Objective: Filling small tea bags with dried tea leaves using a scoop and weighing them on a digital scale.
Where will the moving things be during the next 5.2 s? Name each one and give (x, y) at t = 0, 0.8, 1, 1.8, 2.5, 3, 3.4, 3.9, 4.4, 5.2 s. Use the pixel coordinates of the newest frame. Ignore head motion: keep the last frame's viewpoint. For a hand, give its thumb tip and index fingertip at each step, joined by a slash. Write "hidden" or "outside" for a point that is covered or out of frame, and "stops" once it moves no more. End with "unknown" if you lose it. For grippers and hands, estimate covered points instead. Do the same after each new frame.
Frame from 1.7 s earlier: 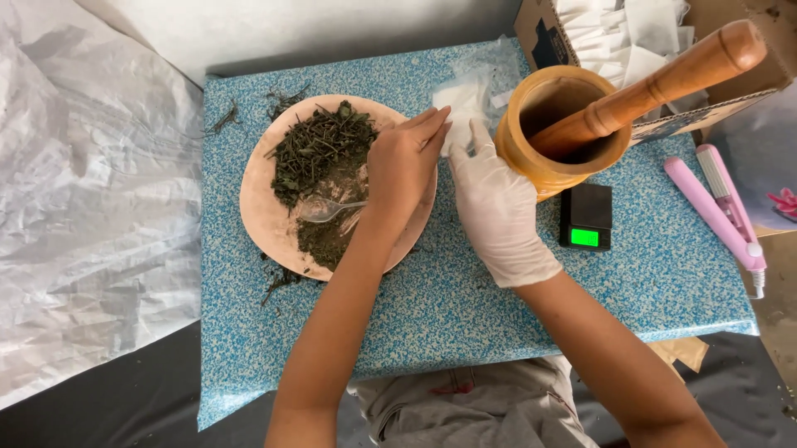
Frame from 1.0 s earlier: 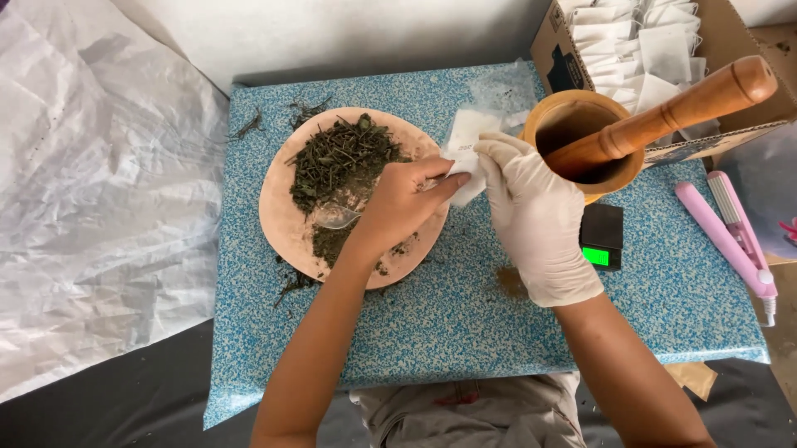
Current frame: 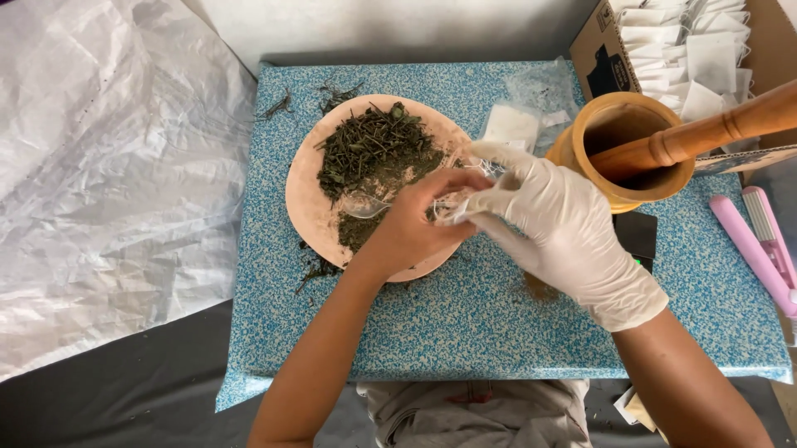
white drawstring tea bag: (453, 209) (448, 206) (449, 205) (297, 158) (292, 152) (292, 151) (290, 154) (295, 153) (301, 156) (309, 157)
clear plastic spoon: (366, 205) (366, 205) (366, 205) (367, 205) (367, 226) (382, 255) (363, 235) (376, 216) (390, 211) (392, 203)
left hand: (480, 222)/(487, 185) (468, 209)/(472, 188) (465, 211)/(470, 186) (331, 142)/(317, 145) (318, 140)/(303, 146) (319, 141)/(304, 148) (319, 138)/(301, 145) (321, 134)/(304, 142) (329, 138)/(309, 143) (336, 147)/(321, 149)
right hand: (470, 211)/(463, 209) (474, 209)/(457, 203) (452, 232)/(457, 208) (392, 207)/(392, 195) (404, 229)/(387, 226) (411, 249)/(400, 245) (398, 231)/(388, 231) (404, 214)/(393, 212) (418, 206)/(404, 203) (423, 205)/(406, 193)

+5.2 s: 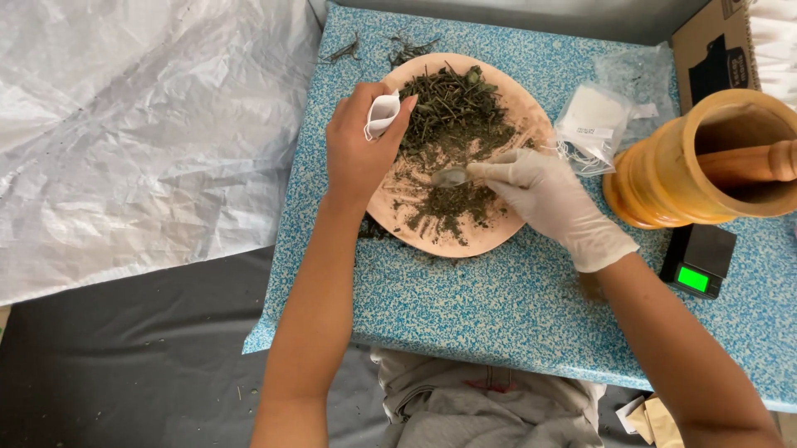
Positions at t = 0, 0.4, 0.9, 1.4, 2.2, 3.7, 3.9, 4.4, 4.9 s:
white drawstring tea bag: (382, 113) (388, 116) (390, 118) (401, 123) (443, 147) (412, 118) (384, 109) (384, 105) (392, 107)
clear plastic spoon: (456, 177) (473, 164) (506, 161) (459, 218) (476, 155) (477, 131) (458, 225) (435, 222) (465, 209)
left hand: (414, 107)/(396, 106) (419, 110)/(401, 107) (422, 113)/(404, 110) (431, 112)/(409, 117) (443, 149)/(450, 135) (438, 118)/(426, 102) (416, 104)/(402, 94) (414, 101)/(400, 89) (419, 104)/(405, 94)
right hand: (487, 184)/(470, 168) (505, 179)/(488, 161) (539, 186)/(524, 156) (481, 221)/(469, 211) (520, 162)/(495, 158) (526, 113)/(532, 129) (496, 222)/(482, 211) (474, 226)/(466, 211) (497, 212)/(489, 196)

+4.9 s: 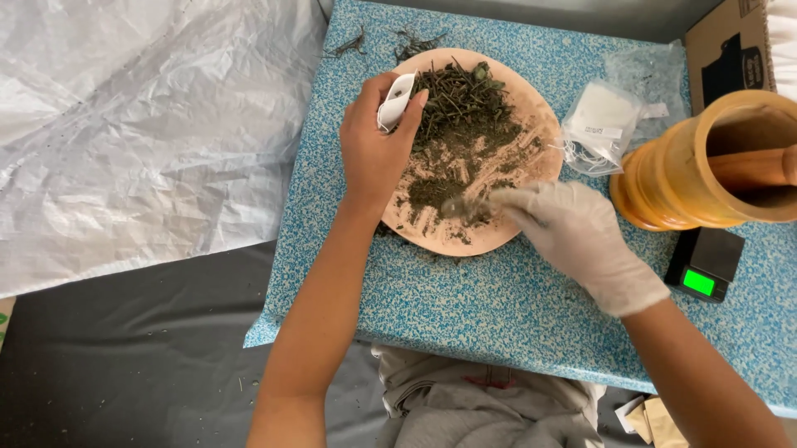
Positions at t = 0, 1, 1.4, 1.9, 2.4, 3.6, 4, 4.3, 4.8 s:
white drawstring tea bag: (396, 101) (434, 188) (418, 192) (447, 183) (468, 195) (404, 248) (413, 255) (420, 250) (401, 249)
clear plastic spoon: (468, 205) (456, 200) (450, 198) (499, 185) (497, 195) (426, 159) (433, 203) (434, 207) (467, 192)
left hand: (423, 98)/(409, 87) (459, 187)/(410, 161) (448, 183)/(424, 157) (459, 184)/(451, 169) (467, 194)/(468, 178) (410, 217)/(404, 199) (405, 228)/(403, 204) (413, 221)/(408, 197) (389, 217)/(396, 215)
right hand: (501, 209)/(493, 193) (462, 214)/(453, 205) (469, 209)/(463, 197) (556, 203)/(541, 192) (523, 180)/(547, 210) (464, 171)/(449, 158) (475, 211)/(462, 201) (473, 216)/(462, 204) (507, 202)/(491, 186)

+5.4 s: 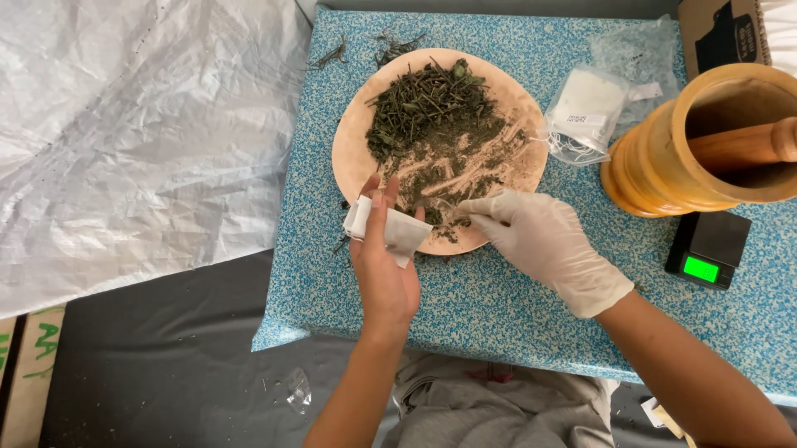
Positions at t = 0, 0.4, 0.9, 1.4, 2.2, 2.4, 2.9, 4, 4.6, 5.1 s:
white drawstring tea bag: (389, 230) (428, 204) (459, 200) (444, 196) (458, 193) (507, 218) (577, 282) (750, 225) stops
clear plastic spoon: (446, 210) (490, 173) (478, 193) (454, 185) (422, 175) stops
left hand: (378, 200)/(385, 184) (455, 199)/(443, 199) (465, 200)/(461, 184) (458, 191)/(447, 180) (470, 183)/(510, 129) (539, 213)/(584, 160) (597, 277)/(603, 261) (622, 225)/(638, 202) (616, 224)/(630, 201) (615, 225)/(631, 204)
right hand: (475, 221)/(465, 206) (532, 196)/(523, 168) (494, 182)/(528, 202) (486, 151)/(483, 135) (505, 192)/(515, 148) (531, 209)/(540, 187) (586, 282)/(591, 263) (759, 257)/outside (727, 266)/outside outside

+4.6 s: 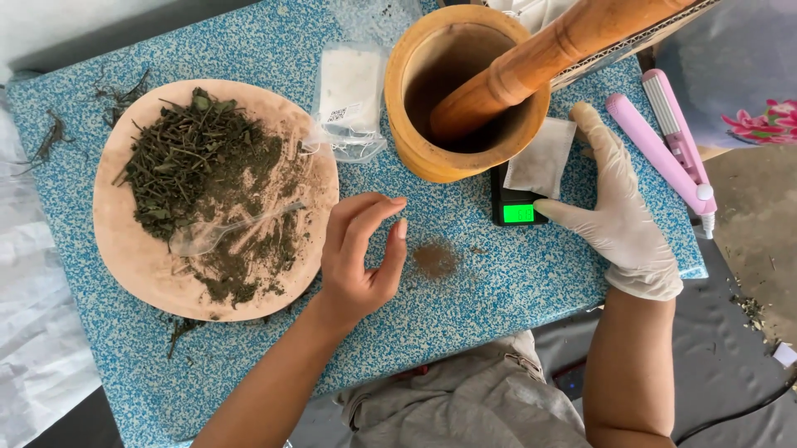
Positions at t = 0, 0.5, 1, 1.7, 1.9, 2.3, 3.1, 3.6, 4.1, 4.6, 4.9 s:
white drawstring tea bag: (540, 157) (540, 157) (549, 155) outside outside stops
translucent plastic bucket with pink flower print: (737, 77) (737, 77) (737, 77) (737, 77) (737, 77) (737, 77) (737, 77) outside outside outside outside
left hand: (401, 226)/(398, 202) (402, 226)/(401, 204) (399, 234)/(412, 220) (402, 246)/(417, 231) (398, 240)/(415, 227) (402, 229)/(423, 220) (428, 236)/(453, 230) outside outside/(762, 79) outside/(783, 86) outside/(787, 86)
right hand: (535, 205)/(582, 111) (578, 164)/(602, 100) (575, 146)/(580, 135) outside outside (554, 224)/(554, 206) (589, 222)/(599, 197) outside outside (751, 95)/(738, 50) outside/(793, 30)

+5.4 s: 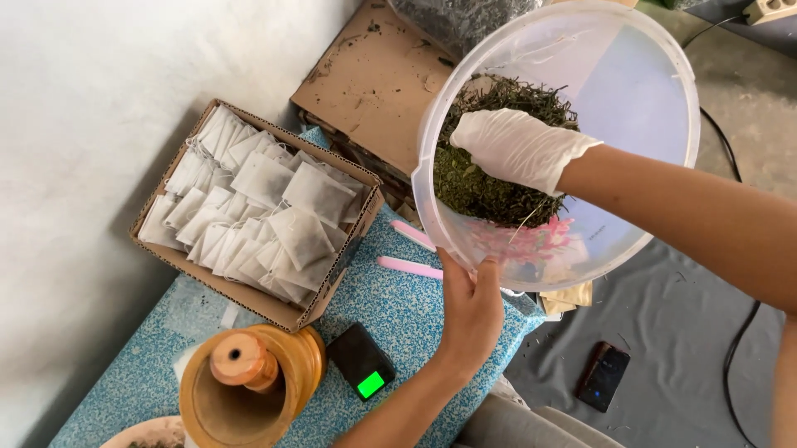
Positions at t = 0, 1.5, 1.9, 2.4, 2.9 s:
left hand: (493, 274)/(452, 220) (492, 269)/(442, 209) stops
right hand: (470, 151)/(473, 144) (470, 204)/(442, 168) (473, 198)/(453, 173) (481, 208)/(452, 188) (466, 200)/(456, 186)

